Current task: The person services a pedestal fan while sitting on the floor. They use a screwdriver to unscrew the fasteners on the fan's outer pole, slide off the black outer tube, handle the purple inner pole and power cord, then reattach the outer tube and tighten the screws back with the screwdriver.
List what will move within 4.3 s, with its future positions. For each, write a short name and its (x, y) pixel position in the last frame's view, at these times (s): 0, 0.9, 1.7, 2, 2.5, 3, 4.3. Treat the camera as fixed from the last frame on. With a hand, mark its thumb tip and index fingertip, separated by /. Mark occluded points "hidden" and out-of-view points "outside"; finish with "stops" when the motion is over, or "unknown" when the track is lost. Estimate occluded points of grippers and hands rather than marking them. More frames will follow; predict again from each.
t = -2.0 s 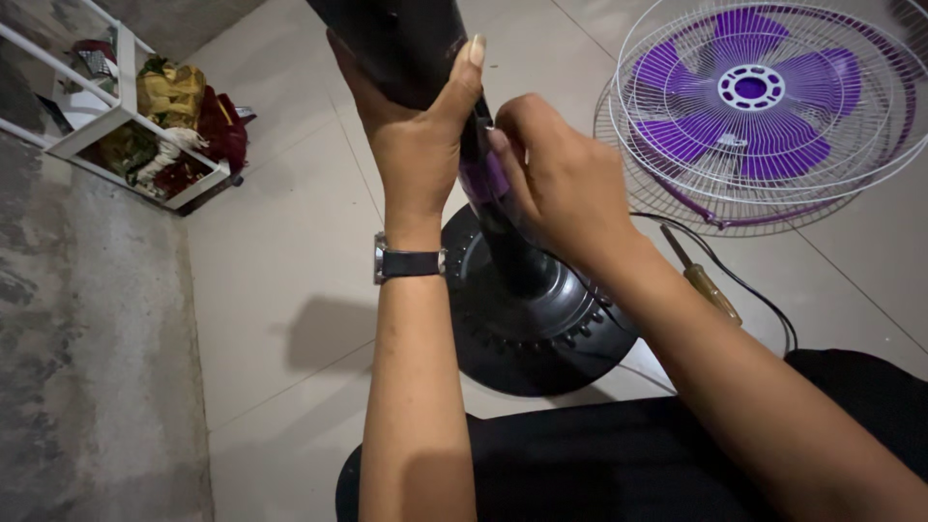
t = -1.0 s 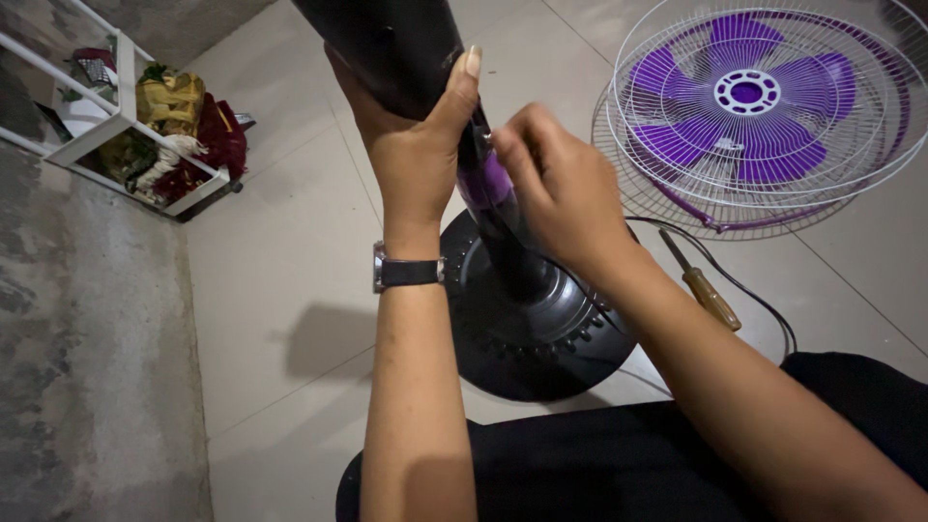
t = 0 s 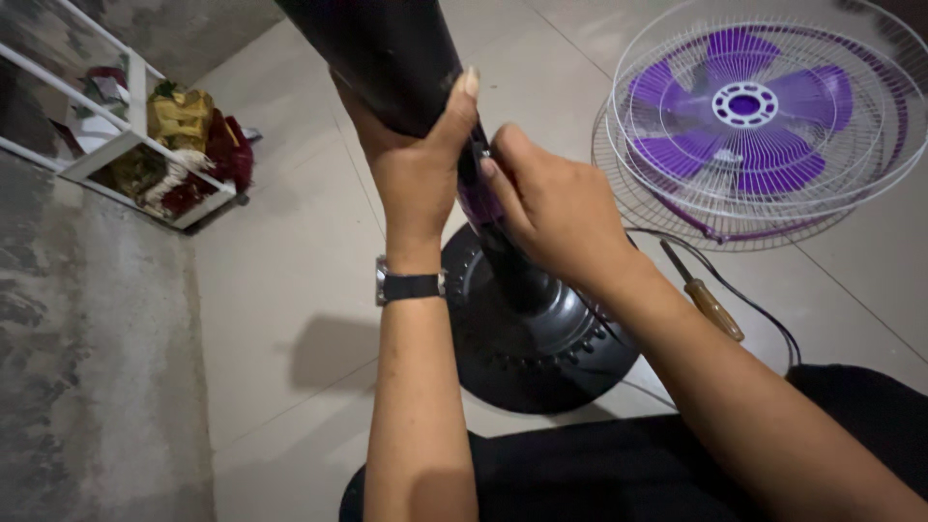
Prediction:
screwdriver with amber handle: (702, 293) (702, 293) (663, 192) (637, 217) (615, 222) (606, 216) (579, 205)
black outer fan tube: (380, 58) (462, 119) (403, 153) (395, 161) (387, 166) (336, 176) (197, 153)
small metal screw: (486, 154) (502, 197) (502, 197) (502, 197) (491, 194) (477, 205) (446, 201)
left hand: (470, 86)/(360, 39) (611, 158)/(463, 85) (509, 185)/(401, 128) (504, 190)/(386, 134) (491, 185)/(371, 134) (453, 211)/(324, 148) (405, 223)/(218, 129)
right hand: (486, 164)/(504, 163) (753, 341)/(775, 358) (811, 344)/(789, 274) (756, 378)/(750, 303) (735, 331)/(721, 296) (730, 352)/(766, 323) outside/(874, 493)

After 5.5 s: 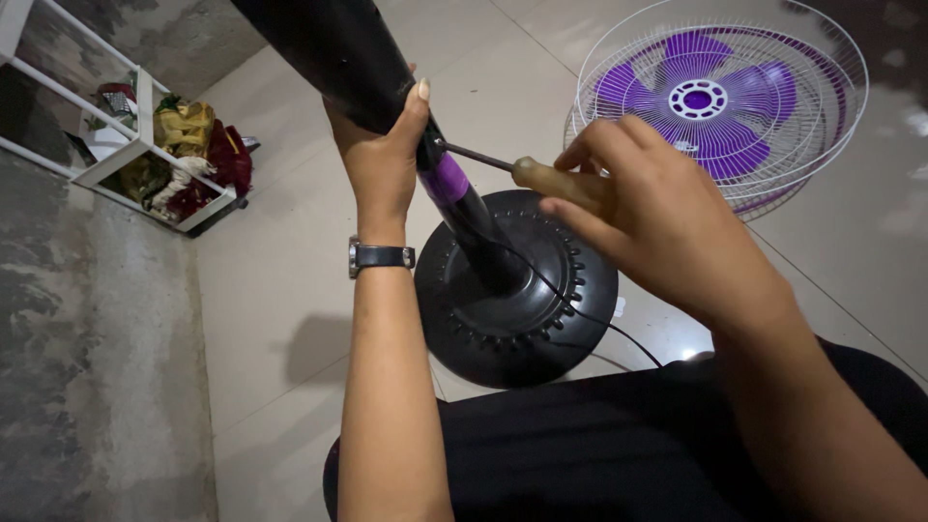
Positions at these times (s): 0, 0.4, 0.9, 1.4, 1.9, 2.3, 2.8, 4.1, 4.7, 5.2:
screwdriver with amber handle: (534, 174) (541, 170) (534, 177) (521, 175) (505, 164) (509, 195) (517, 201) (495, 161) (499, 168) (509, 183)
black outer fan tube: (331, 58) (320, 45) (318, 50) (328, 58) (332, 65) (332, 68) (332, 72) (336, 78) stops
left hand: (427, 88)/(365, 56) (427, 88)/(367, 57) (424, 97)/(366, 66) (420, 94)/(370, 70) (417, 96)/(363, 72) (415, 97)/(365, 75) (414, 98)/(376, 80) (409, 100)/(371, 81) (414, 103)/(372, 83) (419, 104)/(375, 87)
right hand: (544, 215)/(574, 169) (554, 180)/(565, 154) (543, 162)/(534, 181) (513, 164)/(517, 196) (494, 181)/(524, 159) (497, 204)/(521, 180) (499, 170)/(494, 217) (497, 189)/(512, 142) (502, 191)/(521, 165) (502, 182)/(524, 198)

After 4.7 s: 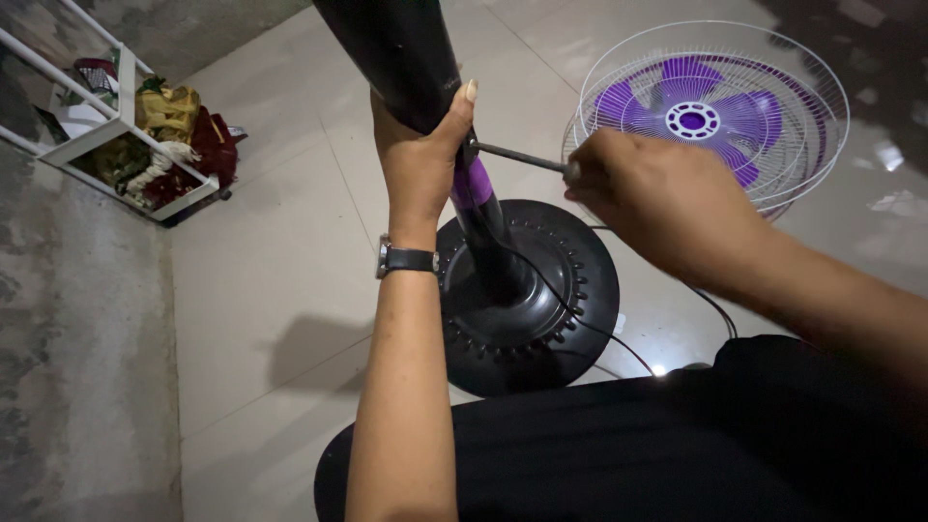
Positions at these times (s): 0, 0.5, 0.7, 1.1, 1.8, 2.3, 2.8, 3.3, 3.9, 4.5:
screwdriver with amber handle: (567, 170) (565, 188) (571, 174) (571, 198) (569, 198) (556, 182) (574, 177) (573, 187) (558, 186) (573, 190)
left hand: (475, 91)/(426, 66) (481, 92)/(430, 71) (478, 94)/(426, 69) (473, 91)/(422, 68) (474, 98)/(427, 78) (471, 96)/(421, 73) (478, 100)/(429, 75) (479, 103)/(428, 77) (473, 106)/(418, 77) (483, 111)/(438, 82)
right hand: (570, 196)/(591, 168) (562, 185)/(576, 205) (574, 203)/(603, 172) (548, 198)/(562, 212) (552, 200)/(561, 211) (549, 198)/(575, 199) (571, 204)/(594, 174) (563, 177)/(565, 199) (559, 208)/(577, 176) (586, 228)/(586, 180)

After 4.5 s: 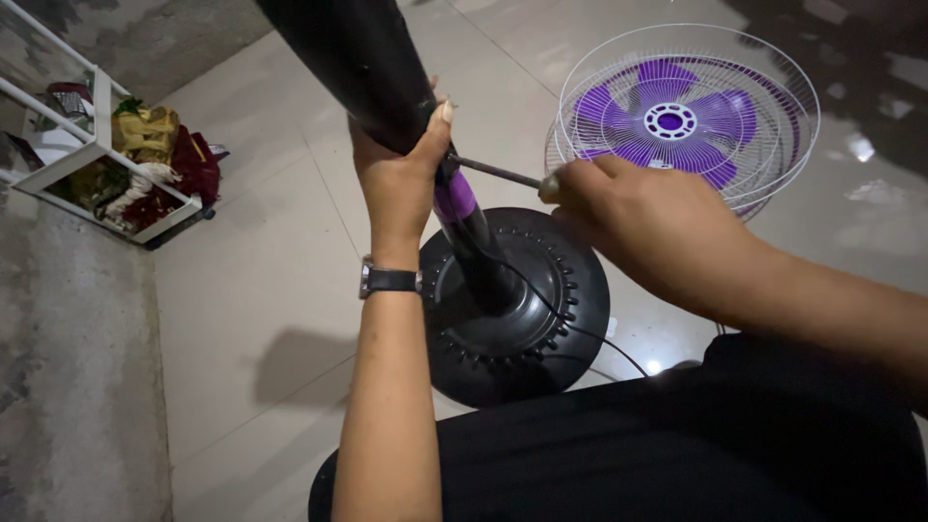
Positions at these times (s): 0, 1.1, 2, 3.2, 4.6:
screwdriver with amber handle: (548, 187) (528, 177) (531, 177) (541, 207) hidden
black outer fan tube: (352, 67) (347, 56) (327, 23) outside outside
left hand: (451, 109)/(403, 80) (444, 109)/(426, 101) (440, 106)/(421, 98) (447, 98)/(428, 82) (450, 116)/(439, 105)
right hand: (563, 226)/(561, 177) (546, 211)/(550, 172) (535, 215)/(556, 180) (524, 223)/(554, 241) unknown

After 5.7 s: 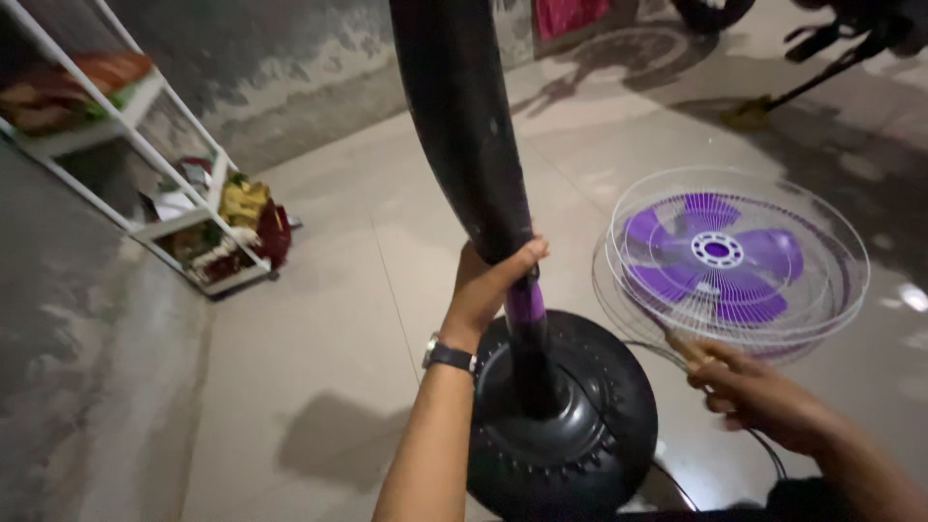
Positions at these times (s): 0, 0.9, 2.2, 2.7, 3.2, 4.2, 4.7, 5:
screwdriver with amber handle: (690, 352) (632, 319) (633, 314) (636, 319) (634, 308) (677, 334) (671, 319) (667, 314)
black outer fan tube: (461, 116) (470, 177) (473, 192) (473, 194) (470, 193) (473, 163) (466, 162) (472, 172)
small metal screw: (536, 273) (532, 270) (534, 275) (534, 274) (537, 275) (560, 269) stops
left hand: (539, 247)/(537, 232) (540, 238)/(533, 232) (542, 246)/(537, 247) (542, 248)/(535, 248) (544, 245)/(538, 244) (556, 252)/(547, 223) stops
right hand: (681, 355)/(665, 346) (658, 346)/(647, 321) (655, 330)/(645, 322) (656, 361)/(647, 306) (649, 349)/(642, 289) (695, 358)/(671, 329) (704, 357)/(676, 313) (707, 359)/(679, 304)

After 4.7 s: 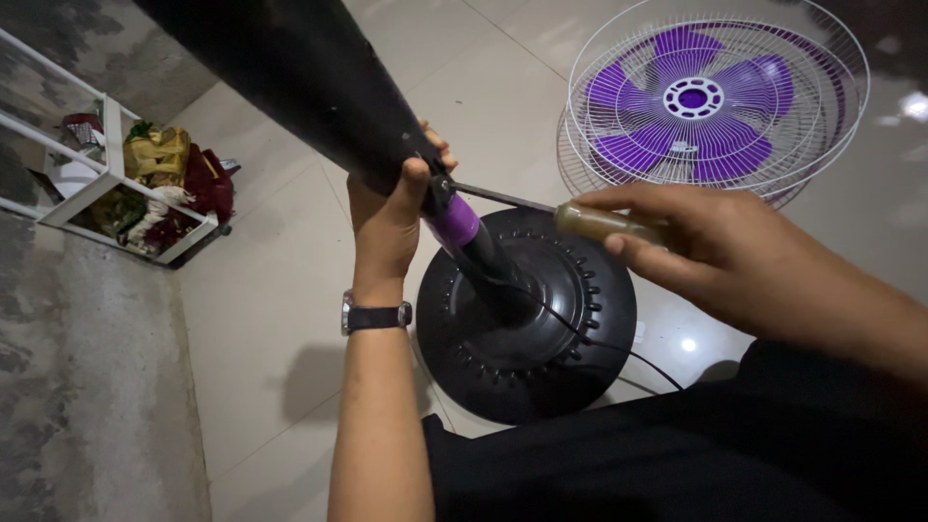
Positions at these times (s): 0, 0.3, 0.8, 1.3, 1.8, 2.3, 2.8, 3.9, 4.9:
screwdriver with amber handle: (571, 218) (568, 213) (565, 208) (563, 208) (561, 202) (563, 191) (558, 197) (588, 158) (641, 166)
black outer fan tube: (283, 80) (298, 92) (317, 106) (331, 119) (335, 126) (335, 125) (337, 123) (306, 56) (340, 74)
small metal screw: (448, 184) (446, 187) (448, 188) (449, 185) (451, 183) (460, 180) (461, 180) (468, 177) (468, 177)
left hand: (421, 168)/(425, 129) (420, 169)/(426, 131) (424, 165)/(427, 137) (427, 164)/(435, 151) (425, 167)/(435, 153) (423, 170)/(437, 163) (425, 168)/(437, 161) (433, 145)/(433, 155) (456, 114)/(451, 107)
right hand: (604, 255)/(581, 209) (608, 256)/(581, 199) (603, 249)/(618, 218) (584, 259)/(584, 195) (583, 239)/(580, 184) (583, 224)/(587, 178) (564, 233)/(550, 181) (625, 195)/(610, 142) (694, 154)/(709, 112)

